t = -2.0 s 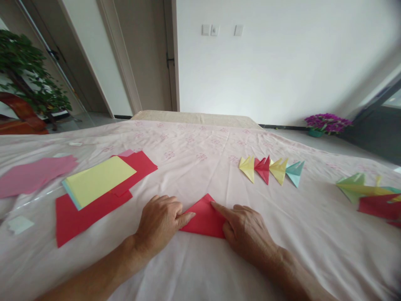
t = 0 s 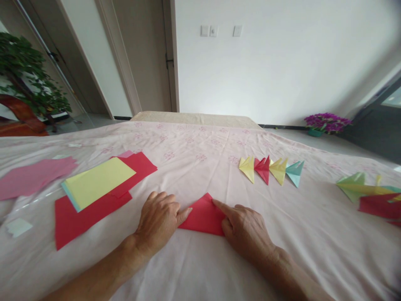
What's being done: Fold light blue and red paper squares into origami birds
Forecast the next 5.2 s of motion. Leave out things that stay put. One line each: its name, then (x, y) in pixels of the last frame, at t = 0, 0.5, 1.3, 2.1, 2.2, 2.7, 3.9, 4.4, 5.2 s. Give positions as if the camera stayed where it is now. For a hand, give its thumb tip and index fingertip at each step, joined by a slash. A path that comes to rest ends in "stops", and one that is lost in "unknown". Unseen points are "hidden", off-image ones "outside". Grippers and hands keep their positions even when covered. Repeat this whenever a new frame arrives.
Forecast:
red paper square: (204, 217) (204, 216) (205, 217) (205, 217) (205, 217) (209, 222) (214, 211) (220, 219) (218, 220)
left hand: (189, 208)/(176, 218) (189, 209)/(175, 218) (189, 210)/(191, 209) (217, 279)/(215, 229) (214, 278)/(213, 229) (210, 281)/(212, 232) (162, 279)/(174, 235) (218, 276)/(215, 227) (192, 237)/(199, 209)
right hand: (229, 219)/(214, 201) (228, 217)/(214, 200) (228, 219)/(215, 199) (227, 216)/(215, 199) (228, 214)/(218, 198) (240, 206)/(235, 196) (233, 217)/(229, 195) (234, 220)/(232, 198) (234, 227)/(232, 209)

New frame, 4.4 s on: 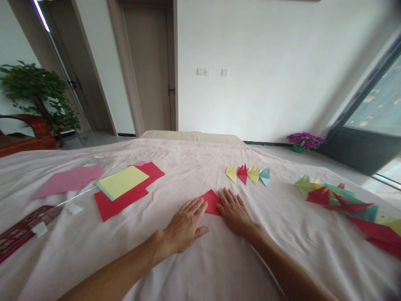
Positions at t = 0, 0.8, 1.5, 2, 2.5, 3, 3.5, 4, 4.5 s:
red paper square: (211, 203) (209, 204) (204, 211) (201, 216) (201, 214) (204, 214) (205, 214) (205, 215) (203, 202)
left hand: (208, 229)/(207, 205) (192, 215)/(197, 196) (189, 210)/(199, 209) (188, 207)/(193, 204) (186, 204)/(191, 199) (181, 209)/(197, 205) (183, 210)/(198, 204) (188, 209)/(200, 205) (193, 210)/(193, 210)
right hand: (220, 206)/(220, 193) (219, 207)/(219, 198) (217, 215)/(213, 215) (227, 212)/(212, 201) (218, 212)/(207, 206) (222, 213)/(210, 208) (222, 215)/(210, 211) (221, 215)/(210, 211) (219, 210)/(216, 212)

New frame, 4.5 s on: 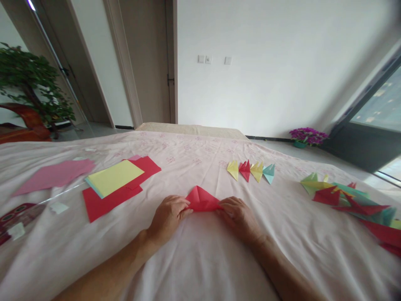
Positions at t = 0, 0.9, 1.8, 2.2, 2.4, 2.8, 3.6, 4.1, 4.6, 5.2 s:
left hand: (190, 210)/(191, 209) (183, 207)/(177, 215) (187, 206)/(186, 211) (186, 203)/(182, 211) (186, 202)/(182, 209) (185, 202)/(182, 209) (185, 201)/(182, 208) (185, 201)/(182, 208) (186, 201)/(193, 198) (209, 243)/(209, 213)
right hand: (219, 210)/(216, 212) (218, 206)/(207, 200) (217, 208)/(210, 201) (219, 205)/(210, 200) (219, 205)/(211, 201) (219, 204)/(211, 201) (218, 201)/(211, 199) (218, 201)/(211, 199) (218, 201)/(211, 199) (217, 201)/(214, 196)

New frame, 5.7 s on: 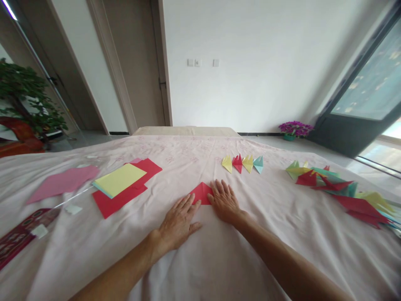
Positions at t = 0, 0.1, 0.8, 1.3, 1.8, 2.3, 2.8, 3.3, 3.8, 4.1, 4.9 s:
red paper square: (202, 194) (202, 194) (203, 194) (202, 206) (200, 204) (203, 213) (205, 203) stops
left hand: (201, 224)/(201, 202) (197, 224)/(196, 202) (178, 208)/(180, 187) (181, 208)/(192, 205) (188, 210)/(197, 206) (193, 217)/(198, 208) (193, 202)/(192, 202) (193, 198)/(185, 204) (192, 194)/(187, 203) stops
right hand: (211, 197)/(211, 184) (215, 196)/(216, 184) (223, 201)/(220, 188) (223, 212)/(211, 210) (215, 219)/(207, 217) (221, 216)/(211, 214) (221, 208)/(218, 207) (221, 203)/(213, 198) stops

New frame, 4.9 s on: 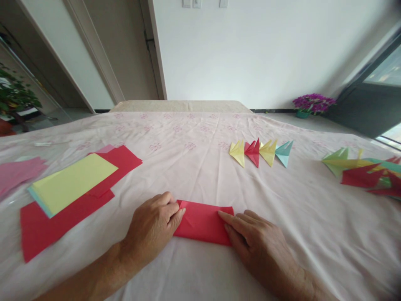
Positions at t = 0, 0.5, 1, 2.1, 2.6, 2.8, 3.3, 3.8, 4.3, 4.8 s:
left hand: (182, 206)/(174, 221) (182, 207)/(173, 220) (181, 207)/(174, 220) (177, 208)/(171, 214) (184, 212)/(193, 212) (186, 214)/(192, 213) (183, 218)/(195, 208) (176, 223)/(205, 214) (195, 236)/(214, 221) (196, 263)/(218, 230)
right hand: (228, 226)/(217, 220) (228, 226)/(217, 218) (228, 226)/(218, 220) (227, 225)/(218, 220) (228, 226)/(219, 222) (228, 227)/(220, 224) (228, 229)/(222, 228) (229, 234)/(223, 225) (230, 236)/(227, 234) (235, 235)/(226, 233)

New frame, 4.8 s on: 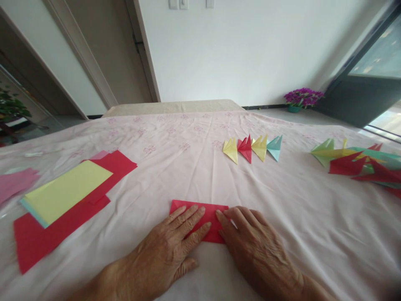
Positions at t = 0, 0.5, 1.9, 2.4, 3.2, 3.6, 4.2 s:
red paper square: (202, 221) (196, 220) (206, 241) (203, 241) (200, 225) (199, 223) (198, 206)
left hand: (193, 259)/(212, 226) (196, 291)/(216, 238) (197, 248)/(199, 255) (183, 244)/(186, 249) (176, 240)/(192, 235) (177, 241)/(190, 233) (176, 209)/(172, 218)
right hand: (229, 230)/(220, 228) (221, 228)/(213, 210) (242, 297)/(216, 282) (247, 261)/(239, 266) (230, 256)/(214, 240) (227, 243)/(212, 238) (218, 203)/(214, 193)

